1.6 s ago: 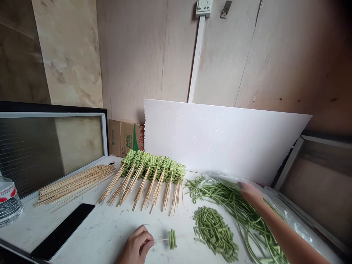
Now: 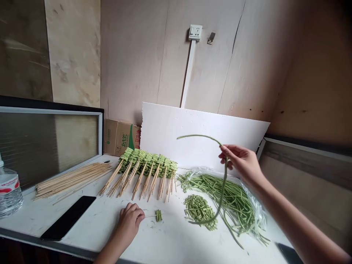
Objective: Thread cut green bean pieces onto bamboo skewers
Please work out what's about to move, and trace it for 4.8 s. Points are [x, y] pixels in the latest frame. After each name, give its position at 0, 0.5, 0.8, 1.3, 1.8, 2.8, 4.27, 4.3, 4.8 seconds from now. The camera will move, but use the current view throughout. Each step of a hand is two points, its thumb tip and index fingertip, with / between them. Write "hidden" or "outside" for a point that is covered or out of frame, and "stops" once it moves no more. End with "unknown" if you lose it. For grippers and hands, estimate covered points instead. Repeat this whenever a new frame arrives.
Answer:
long green bean: [225, 172] [159, 216] [137, 207] [120, 205] [126, 196] [139, 213] [119, 254] [119, 254] [118, 249]
long green bean: [230, 230] [230, 230] [230, 230] [232, 232] [227, 218] [234, 239] hidden hidden hidden
left hand: [144, 213]/[145, 217] [158, 220]/[159, 208] [147, 205]/[150, 203] [136, 196]/[140, 191] [135, 194]/[138, 189] [128, 211]/[127, 217] [177, 253]/[178, 259] [177, 253]/[178, 260] [170, 259]/outside
right hand: [222, 146]/[220, 148] [168, 179]/[169, 181] [177, 184]/[175, 186] [225, 215]/[225, 218] [226, 189]/[226, 192] [186, 231]/[180, 226] [180, 250]/[177, 256] [180, 250]/[177, 256] [177, 255]/[175, 263]

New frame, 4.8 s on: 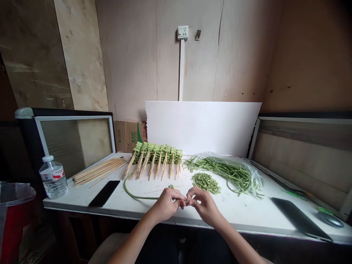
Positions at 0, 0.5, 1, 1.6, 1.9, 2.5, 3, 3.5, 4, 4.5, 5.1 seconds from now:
left hand: [184, 201]/[189, 209] [184, 195]/[186, 196] [182, 200]/[187, 207] [179, 191]/[183, 192] [181, 196]/[182, 189] [182, 198]/[184, 198] [184, 205]/[188, 210] [180, 190]/[184, 191] [179, 190]/[183, 189] [182, 193]/[182, 191] [181, 197]/[185, 200]
right hand: [188, 199]/[187, 203] [187, 196]/[186, 197] [191, 197]/[187, 201] [189, 197]/[190, 197] [187, 199]/[186, 193] [185, 199]/[186, 199] [185, 202]/[185, 206] [191, 192]/[192, 194] [193, 189]/[193, 196] [185, 191]/[185, 191] [186, 195]/[184, 198]

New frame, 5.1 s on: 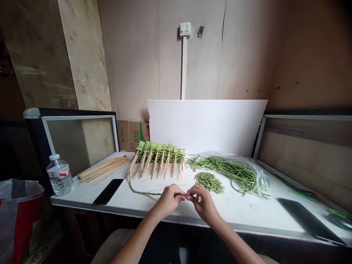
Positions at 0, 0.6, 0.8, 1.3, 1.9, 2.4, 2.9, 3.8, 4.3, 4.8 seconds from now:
long green bean: [147, 194] [144, 190] [146, 193] [147, 194] [148, 195] [147, 197] [144, 198] [147, 200] [142, 208] [180, 196]
left hand: [184, 196]/[188, 199] [182, 195]/[187, 198] [182, 191]/[189, 192] [184, 195]/[186, 187] [183, 197]/[185, 197] [182, 201]/[189, 204] [181, 193]/[186, 195] [184, 196]/[187, 191] [183, 197]/[186, 198] [183, 195]/[188, 196]
right hand: [189, 194]/[186, 197] [192, 191]/[191, 193] [196, 188]/[195, 192] [191, 190]/[188, 192] [185, 196]/[185, 197] [187, 199]/[186, 202] [197, 187]/[196, 190] [187, 194]/[185, 196] [185, 197]/[185, 198] [187, 195]/[187, 196]

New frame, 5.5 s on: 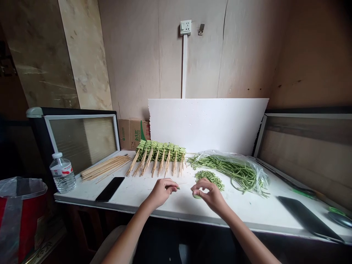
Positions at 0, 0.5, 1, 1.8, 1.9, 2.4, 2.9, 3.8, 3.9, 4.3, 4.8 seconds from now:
long green bean: [175, 188] [138, 254] [151, 231] [157, 228] [183, 191] [184, 197] [150, 238] [154, 232] [152, 233] [150, 231] [149, 220]
left hand: [177, 187]/[181, 189] [180, 189]/[183, 188] [181, 189]/[185, 184] [186, 191]/[187, 191] [185, 191]/[188, 194] [183, 196]/[188, 201] [184, 192]/[188, 193] [182, 191]/[188, 197] [182, 192]/[188, 198] [181, 190]/[185, 194] [173, 180]/[177, 179]
right hand: [192, 190]/[192, 192] [197, 188]/[196, 191] [189, 189]/[186, 182] [190, 190]/[188, 190] [189, 192]/[187, 191] [188, 194]/[188, 198] [187, 194]/[186, 193] [188, 191]/[188, 194] [188, 191]/[188, 194] [189, 191]/[190, 192] [199, 185]/[196, 186]

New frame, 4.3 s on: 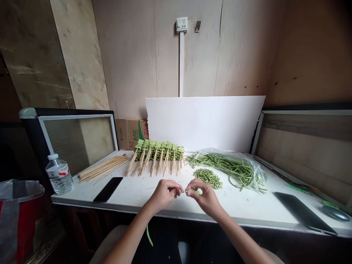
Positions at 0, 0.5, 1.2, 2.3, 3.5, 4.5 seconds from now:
long green bean: [148, 230] [148, 219] [152, 217] [155, 225] [155, 221] [164, 217]
left hand: [179, 188]/[183, 192] [171, 179]/[175, 178] [176, 183]/[179, 181] [184, 190]/[184, 196] [180, 185]/[182, 189] [183, 184]/[184, 184]
right hand: [187, 189]/[187, 190] [197, 184]/[194, 184] unknown

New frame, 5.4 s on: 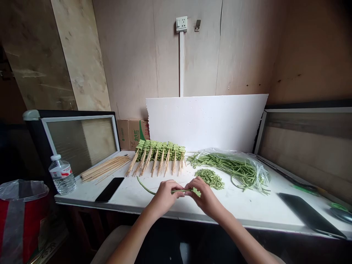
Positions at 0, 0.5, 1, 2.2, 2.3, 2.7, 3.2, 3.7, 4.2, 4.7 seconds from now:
long green bean: [153, 193] [159, 187] [155, 185] [139, 191] [140, 197] [145, 224] [158, 210] [168, 213] [179, 186] [182, 189]
left hand: [186, 193]/[186, 192] [182, 200]/[186, 205] [180, 193]/[186, 194] [167, 177]/[172, 177] [169, 178]/[174, 177] [172, 180]/[176, 178] [175, 175]/[176, 171] [190, 190]/[186, 178] [184, 185]/[186, 184] [181, 189]/[185, 195]
right hand: [186, 191]/[185, 192] [188, 195]/[185, 200] [184, 193]/[183, 194] [198, 178]/[195, 179] [200, 180]/[195, 179] [195, 182]/[194, 186] [191, 178]/[184, 178] [186, 185]/[186, 187] [187, 185]/[187, 185] [187, 187]/[185, 190]

